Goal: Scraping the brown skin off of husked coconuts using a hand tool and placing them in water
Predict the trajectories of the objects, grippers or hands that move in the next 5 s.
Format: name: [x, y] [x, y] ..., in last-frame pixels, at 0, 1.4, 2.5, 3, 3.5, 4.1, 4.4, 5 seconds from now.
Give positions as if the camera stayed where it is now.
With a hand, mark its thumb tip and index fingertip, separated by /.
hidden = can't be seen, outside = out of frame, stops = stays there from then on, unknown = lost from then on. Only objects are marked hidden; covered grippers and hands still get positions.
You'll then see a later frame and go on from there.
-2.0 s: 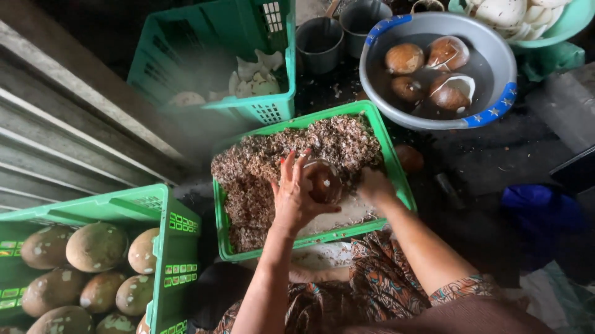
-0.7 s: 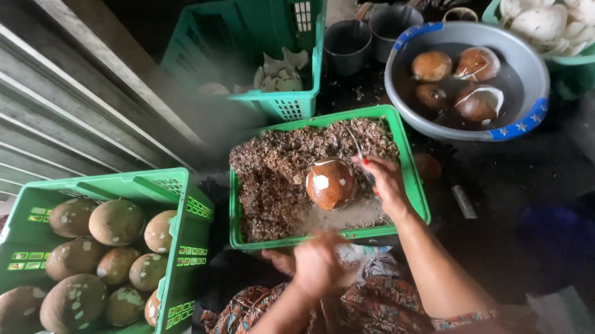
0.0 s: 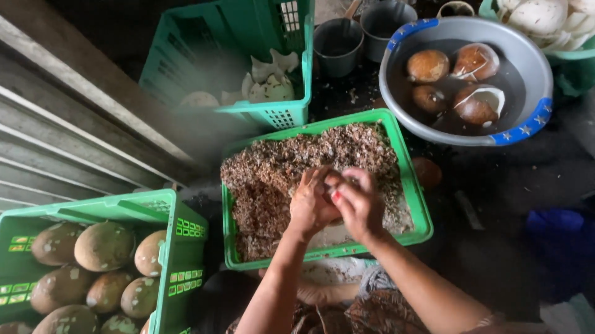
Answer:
black-handled peeling knife: [327, 188] [320, 172] [335, 178] [311, 184] [355, 166] [317, 209] [311, 212] [313, 203]
brown husked coconut: [327, 197] [332, 200] [333, 196] [330, 188] [339, 197] stops
large curved piece of coconut flesh: [333, 181] hidden [334, 189] [335, 191] [336, 193] [335, 180] [336, 181] [336, 193]
left hand: [355, 207]/[335, 167] [346, 206]/[331, 179] [356, 209]/[337, 170] [342, 202]/[325, 163] [343, 218]/[319, 183] [353, 212]/[333, 163] [353, 209]/[332, 163] [357, 210]/[339, 168]
right hand: [335, 191]/[336, 192] [332, 189]/[336, 186] [343, 184]/[342, 180] [326, 196]/[325, 188] [360, 178]/[358, 176] [336, 203]/[333, 192] [330, 214]/[326, 199] [346, 190]/[340, 183]

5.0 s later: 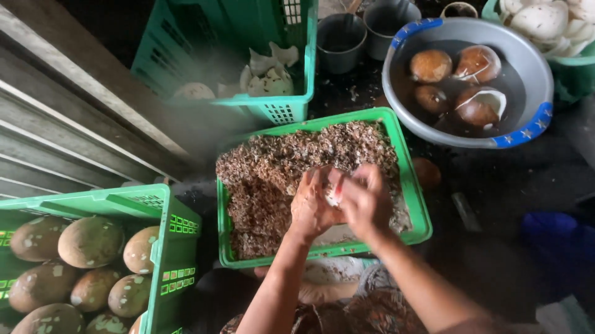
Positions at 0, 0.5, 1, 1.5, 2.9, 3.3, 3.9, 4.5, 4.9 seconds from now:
black-handled peeling knife: [309, 204] [310, 197] [333, 159] [331, 156] [359, 163] [355, 161] [328, 191] [322, 185] [348, 156]
brown husked coconut: [331, 199] [331, 196] [340, 202] [343, 197] [348, 193] [343, 197] [341, 195] [337, 193] [345, 194]
large curved piece of coconut flesh: [332, 193] [334, 180] [341, 196] [343, 191] [350, 188] [342, 180] [343, 183] [342, 180] [344, 187]
left hand: [352, 211]/[335, 167] [349, 206]/[330, 171] [357, 222]/[335, 169] [359, 222]/[336, 167] [370, 217]/[343, 169] [358, 207]/[332, 165] [355, 204]/[343, 167] [354, 200]/[343, 167] [364, 218]/[345, 169]
right hand: [342, 191]/[336, 183] [323, 205]/[321, 196] [335, 175]/[351, 161] [338, 172]/[347, 159] [360, 167]/[365, 162] [357, 168]/[355, 159] [336, 201]/[337, 191] [333, 196]/[337, 190] [348, 165]/[352, 163]

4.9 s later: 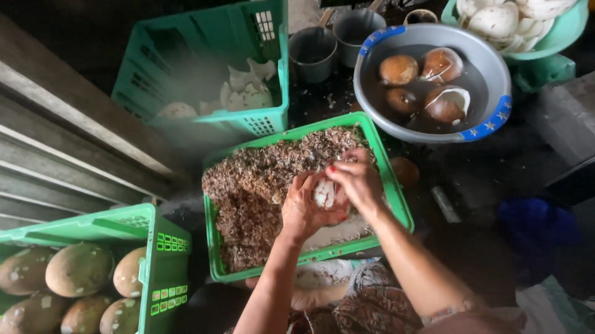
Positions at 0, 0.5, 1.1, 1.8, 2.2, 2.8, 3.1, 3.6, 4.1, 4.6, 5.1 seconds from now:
black-handled peeling knife: [327, 163] [318, 166] [336, 162] [332, 164] [327, 167] [339, 162] [339, 160] [337, 165] [330, 180] [333, 171] [343, 169]
large curved piece of coconut flesh: [325, 193] [326, 193] [325, 194] [331, 193] [329, 189] [338, 194] [344, 196] hidden hidden hidden [335, 198]
left hand: [347, 221]/[326, 175] [344, 220]/[324, 175] [345, 222]/[318, 168] [352, 216]/[331, 174] [340, 210]/[328, 175] [345, 218]/[327, 165] [351, 218]/[330, 168] [348, 201]/[330, 166] [345, 202]/[324, 177] [354, 216]/[330, 177] [352, 216]/[304, 192]
right hand: [328, 172]/[332, 169] [327, 180]/[331, 169] [339, 174]/[334, 173] [340, 179]/[342, 172] [330, 186]/[332, 181] [342, 172]/[343, 172] [344, 170]/[347, 165] [339, 174]/[340, 168] [332, 190]/[333, 189] [335, 181]/[336, 181] [339, 175]/[335, 174]

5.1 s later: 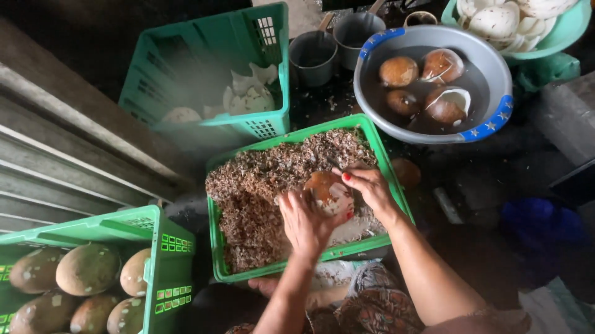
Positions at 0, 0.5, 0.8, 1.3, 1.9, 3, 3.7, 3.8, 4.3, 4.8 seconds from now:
black-handled peeling knife: [342, 171] [340, 168] [334, 170] [324, 173] [312, 177] [335, 159] [324, 161] [333, 155] [332, 175] [349, 195]
large curved piece of coconut flesh: [335, 199] [331, 194] [328, 196] hidden hidden [337, 198] [334, 199] [336, 197] [331, 193] [320, 197]
left hand: [351, 218]/[304, 194] [358, 210]/[315, 172] [349, 222]/[321, 175] [348, 210]/[321, 179] [343, 213]/[324, 183] [346, 213]/[326, 193] [341, 211]/[325, 190] [343, 211]/[322, 186] [341, 215]/[307, 173] [327, 205]/[308, 177]
right hand: [339, 177]/[335, 176] [344, 173]/[342, 176] [354, 190]/[352, 189] [315, 191]/[323, 185] [320, 190]/[323, 180] [340, 172]/[336, 169] [330, 173]/[327, 173] [331, 168]/[329, 171] [340, 177]/[335, 178] [345, 189]/[345, 195]

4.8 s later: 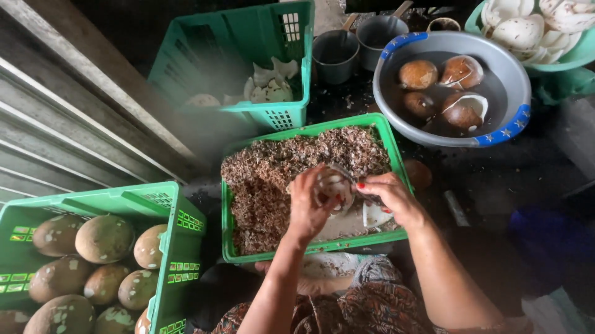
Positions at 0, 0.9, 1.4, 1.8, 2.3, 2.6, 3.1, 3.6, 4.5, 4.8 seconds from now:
black-handled peeling knife: [361, 188] [341, 165] [320, 173] [332, 161] [339, 163] [340, 162] [332, 168] hidden hidden hidden
large curved piece of coconut flesh: [332, 188] [335, 185] [341, 179] [338, 192] [341, 192] [345, 191] [343, 187] [341, 182] [419, 124] [440, 109]
left hand: [339, 196]/[322, 168] [352, 212]/[334, 166] [345, 207]/[336, 167] [344, 215]/[341, 170] [351, 224]/[341, 171] [363, 210]/[342, 168] [358, 206]/[333, 160] [361, 194]/[333, 159] [438, 142]/[433, 143] [445, 117]/[424, 107]
right hand: [357, 182]/[357, 188] [342, 172]/[338, 169] [328, 184]/[331, 178] [338, 176]/[340, 177] [343, 176]/[346, 172] [343, 175]/[347, 171] [340, 182]/[344, 179] [387, 173]/[391, 169] [393, 162]/[392, 167] [377, 174]/[374, 178]

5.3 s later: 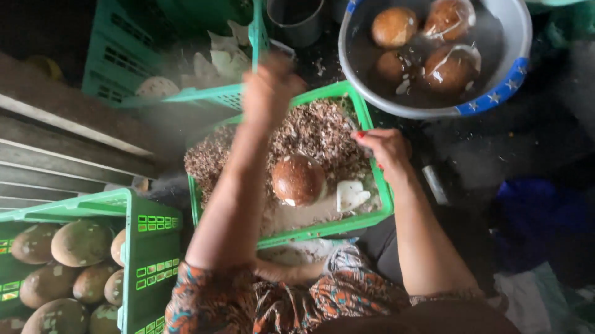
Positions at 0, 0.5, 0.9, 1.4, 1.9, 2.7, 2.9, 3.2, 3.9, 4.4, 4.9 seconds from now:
black-handled peeling knife: [353, 127] [354, 131] [350, 154] [313, 149] [273, 187] [287, 176] [318, 148] [319, 144] [272, 176] [301, 159] [298, 144]
small white piece of coconut flesh: [351, 196] [346, 188] [319, 192] [288, 170] [291, 178] [294, 170] [294, 171] [294, 171] [292, 172] [285, 167] [292, 167]
left hand: [298, 83]/[290, 64] [353, 196]/[350, 196] [326, 186]/[304, 164] [321, 194]/[286, 148] [315, 192]/[300, 163] [317, 191]/[303, 155] [319, 201]/[299, 157] [318, 201]/[298, 157] [311, 190]/[296, 164] [319, 201]/[295, 162] [318, 200]/[294, 160]
right hand: [355, 137]/[356, 131] [356, 139]/[360, 139] [347, 150]/[346, 146] [316, 164]/[312, 158] [286, 194]/[283, 184] [294, 188]/[288, 171] [315, 162]/[315, 163] [321, 154]/[326, 154] [286, 187]/[286, 179] [301, 169]/[304, 169] [297, 153]/[300, 150]

